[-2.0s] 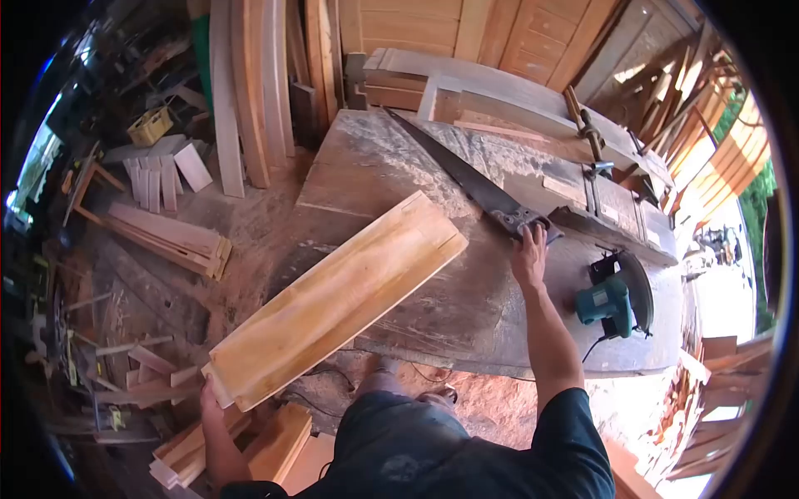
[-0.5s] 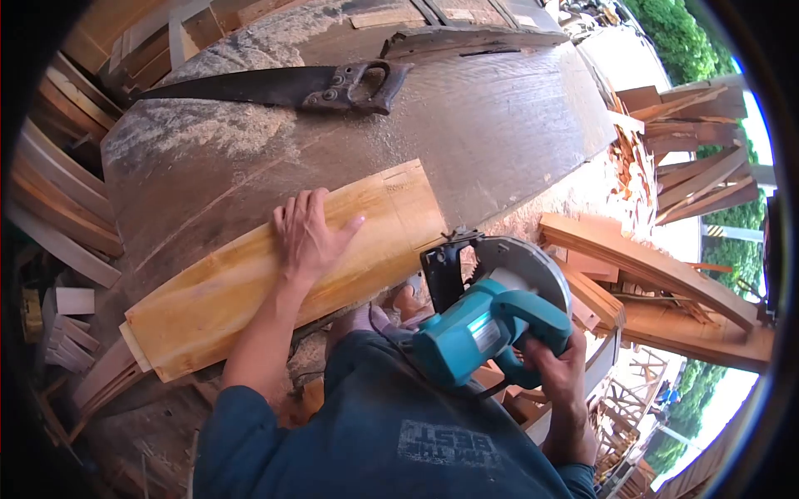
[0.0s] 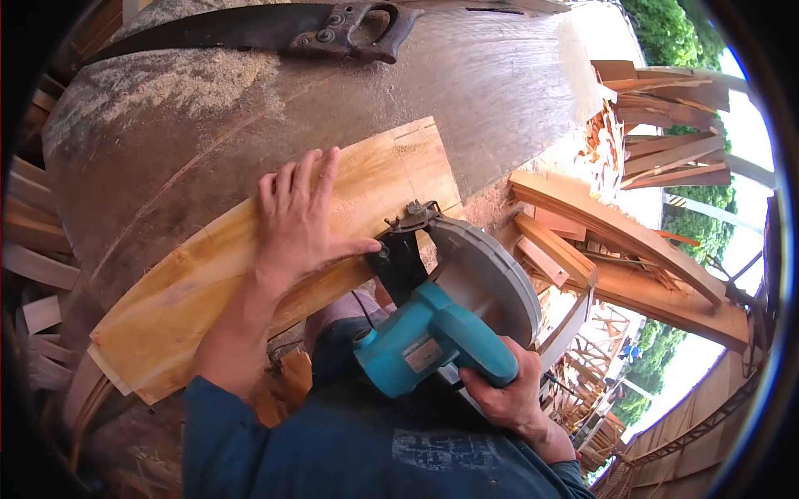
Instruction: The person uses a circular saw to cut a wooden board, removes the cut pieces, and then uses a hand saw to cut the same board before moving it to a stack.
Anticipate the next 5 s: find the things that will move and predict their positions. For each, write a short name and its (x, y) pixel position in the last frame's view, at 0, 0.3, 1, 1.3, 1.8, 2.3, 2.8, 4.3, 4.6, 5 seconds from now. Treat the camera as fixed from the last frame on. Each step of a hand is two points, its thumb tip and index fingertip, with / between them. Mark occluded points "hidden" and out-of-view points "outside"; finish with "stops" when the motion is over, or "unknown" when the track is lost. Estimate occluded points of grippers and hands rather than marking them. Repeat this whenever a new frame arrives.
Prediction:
long yellow wooden board: (277, 256) (278, 254) (280, 251) (281, 250) (282, 248) (282, 248) (279, 245) (264, 244) (262, 240) (255, 230)
teal circular saw: (447, 312) (441, 307) (436, 296) (435, 296) (434, 293) (432, 289) (430, 280) (419, 252) (416, 243) (410, 230)
right hand: (456, 376)/(470, 348) (460, 367)/(472, 343) (459, 365)/(470, 346) (456, 366)/(470, 342) (455, 365)/(470, 342) (454, 365)/(469, 338) (453, 358)/(466, 329) (448, 337)/(462, 307) (445, 328)/(459, 300) (442, 316)/(458, 290)

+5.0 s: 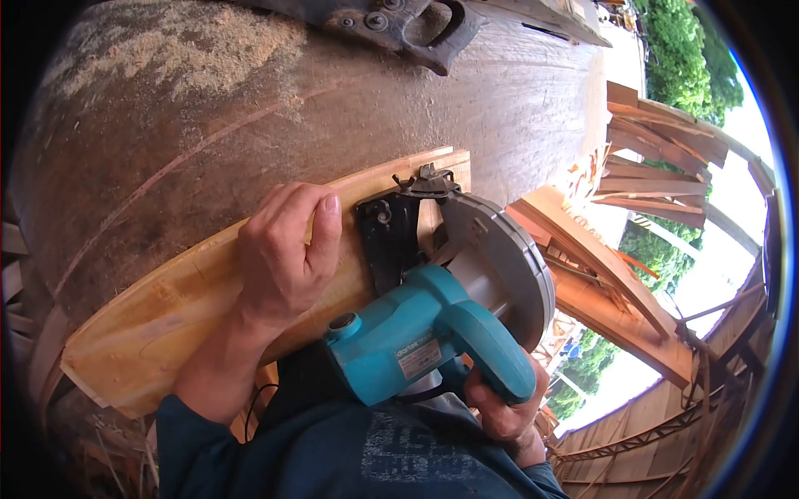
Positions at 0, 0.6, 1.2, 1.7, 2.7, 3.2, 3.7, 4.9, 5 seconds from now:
long yellow wooden board: (265, 281) (259, 284) (258, 286) (255, 289) (248, 286) (240, 286) (257, 272) stops
teal circular saw: (442, 301) (440, 283) (440, 270) (441, 258) (443, 245) (442, 215) (487, 239) (558, 149) (558, 149)
thin wood strip offcut: hidden hidden hidden hidden hidden hidden hidden (472, 164) (499, 183)
left hand: (330, 200)/(328, 196) (293, 202)/(309, 208) (276, 202)/(294, 232) (266, 208)/(294, 241) (226, 240)/(293, 241) (201, 328)/(285, 201) (226, 227)/(258, 155) (468, 171)/(452, 156) (496, 192)/(482, 173)
right hand: (465, 391)/(478, 365) (466, 380)/(480, 355) (471, 370)/(481, 341) (474, 362)/(481, 336) (473, 364)/(480, 337) (484, 319)/(496, 281) (561, 334)/(569, 299) (455, 279)/(484, 240) (455, 278)/(481, 242)

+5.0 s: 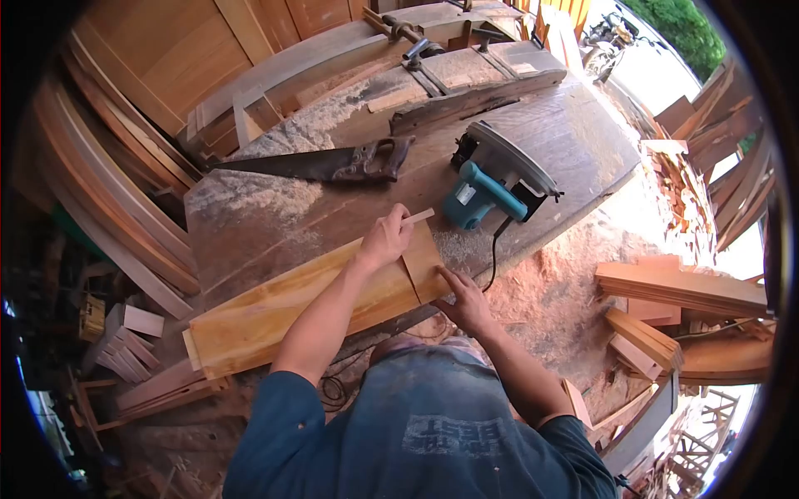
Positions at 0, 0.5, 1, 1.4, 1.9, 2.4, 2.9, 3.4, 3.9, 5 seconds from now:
long yellow wooden board: (317, 299) (317, 299) (317, 299) (317, 299) (322, 298) (311, 288) (315, 299) (297, 274) (332, 285) (326, 289)
teal circular saw: (497, 181) (497, 181) (497, 181) (497, 181) (497, 181) (497, 181) (497, 181) (497, 181) (497, 181) (418, 350)
thin wood strip offcut: (418, 217) (404, 294) (437, 336) (445, 334) hidden hidden hidden hidden hidden hidden
flat rectangular wood offcut: (422, 254) (414, 335) (440, 363) (448, 354) (518, 349) hidden hidden hidden hidden hidden
small wood block offcut: (433, 289) (459, 327) (446, 326) (454, 323) (519, 328) hidden hidden hidden hidden hidden
left hand: (412, 221)/(404, 216) (397, 304)/(395, 299) (434, 338)/(431, 326) (432, 343)/(424, 324) (413, 337)/(395, 308) (231, 370)/(220, 370) (201, 370)/(205, 367) (155, 308)/(162, 315) (213, 279)/(188, 281) (373, 279)/(356, 224)
right hand: (436, 304)/(441, 267) (468, 320)/(462, 319) (453, 326)/(445, 319) (457, 339)/(450, 316) (525, 335)/(517, 317) (626, 252)/(618, 247) (429, 289)/(447, 273) (403, 214)/(417, 221) (447, 243)/(462, 224) (397, 372)/(416, 353)

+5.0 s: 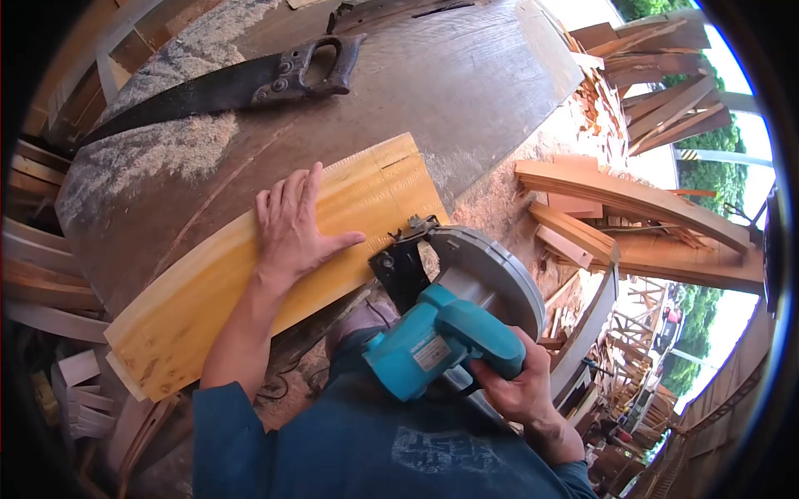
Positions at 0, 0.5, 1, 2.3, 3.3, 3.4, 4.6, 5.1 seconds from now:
long yellow wooden board: (277, 262) (269, 257) (271, 255) (262, 254) (254, 249) (254, 248) (242, 237) (237, 232)
teal circular saw: (452, 317) (426, 307) (419, 301) (417, 297) (411, 281) (411, 278) (400, 250) (393, 231)
left hand: (361, 239)/(315, 163) (354, 261)/(314, 165) (347, 255)/(313, 163) (343, 248)/(312, 165) (331, 224)/(304, 167) (329, 225)/(305, 166) (311, 190)/(300, 171) (304, 185)/(296, 168)
right hand: (472, 365)/(481, 332) (430, 366)/(446, 337) (426, 356)/(438, 338) (423, 353)/(437, 337) (418, 339)/(434, 325) (417, 337)/(433, 322) (405, 310)/(420, 286) (397, 290)/(411, 266)

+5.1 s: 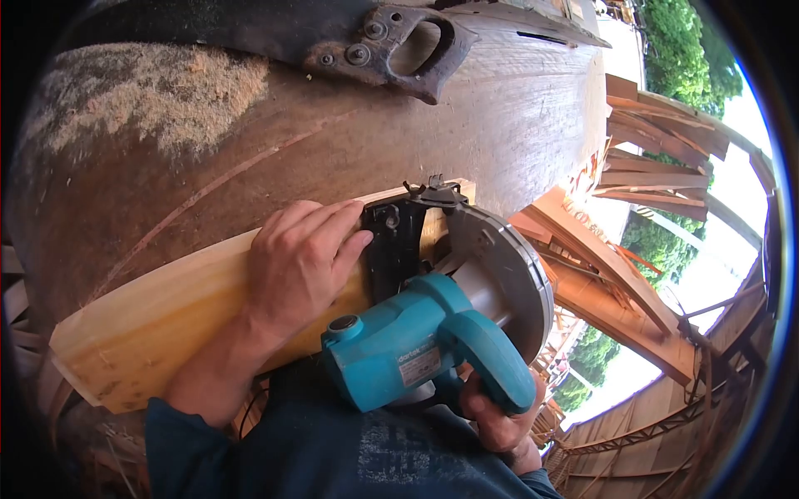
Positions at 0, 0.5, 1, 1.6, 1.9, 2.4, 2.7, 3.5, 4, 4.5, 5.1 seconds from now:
long yellow wooden board: (262, 292) (260, 295) (258, 296) (254, 294) (253, 294) (243, 296) (238, 261) stops
teal circular saw: (439, 307) (440, 293) (442, 285) (443, 269) (444, 268) (450, 243) (472, 250) (565, 163) stops
thin wood strip offcut: hidden hidden hidden hidden hidden hidden hidden (532, 250) (526, 254) (537, 287) (467, 357)
flat rectangular wood offcut: hidden hidden hidden hidden hidden hidden hidden (455, 253) (455, 253) (461, 261) (461, 323)
left hand: (362, 237)/(356, 206) (347, 223)/(354, 188) (313, 210)/(328, 255) (307, 232)/(319, 269) (300, 229)/(316, 264) (239, 219)/(313, 240) (235, 221)/(292, 202) (367, 193)/(338, 176) (458, 226)/(456, 199) (495, 254)/(493, 242) (455, 330)/(445, 323)
right hand: (462, 402)/(472, 377) (467, 393)/(478, 365) (469, 390)/(477, 356) (477, 378)/(484, 350) (472, 379)/(482, 351) (489, 348)/(497, 317) (511, 349)/(525, 292) (582, 211)/(584, 199) (481, 294)/(508, 255) (462, 286)/(467, 260) (471, 317)/(456, 305)

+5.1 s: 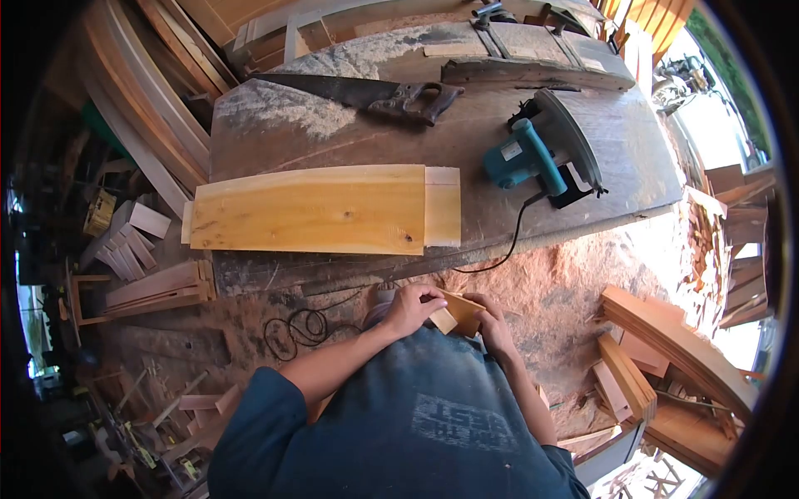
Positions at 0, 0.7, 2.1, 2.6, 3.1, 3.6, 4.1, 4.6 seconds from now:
long yellow wooden board: (325, 211) (325, 211) (269, 205) (310, 230) (251, 193) (251, 199) (254, 203) (254, 207)
hand saw: (362, 95) (362, 95) (362, 95) (352, 93) (365, 70) (380, 217) (381, 287) (380, 286)
left hand: (446, 302)/(442, 298) (404, 311)/(388, 315) (140, 250)/(151, 241) (140, 257)/(152, 248) (268, 177)/(257, 144) (328, 146)/(317, 146) (336, 150)/(323, 152) (339, 155)/(324, 156)
right hand: (477, 313)/(466, 299) (690, 311)/(684, 305) (383, 82)/(365, 111) (402, 121)/(407, 109) (376, 127)/(386, 101) (372, 382)/(410, 343) (387, 433)/(417, 399) (385, 424)/(412, 396)

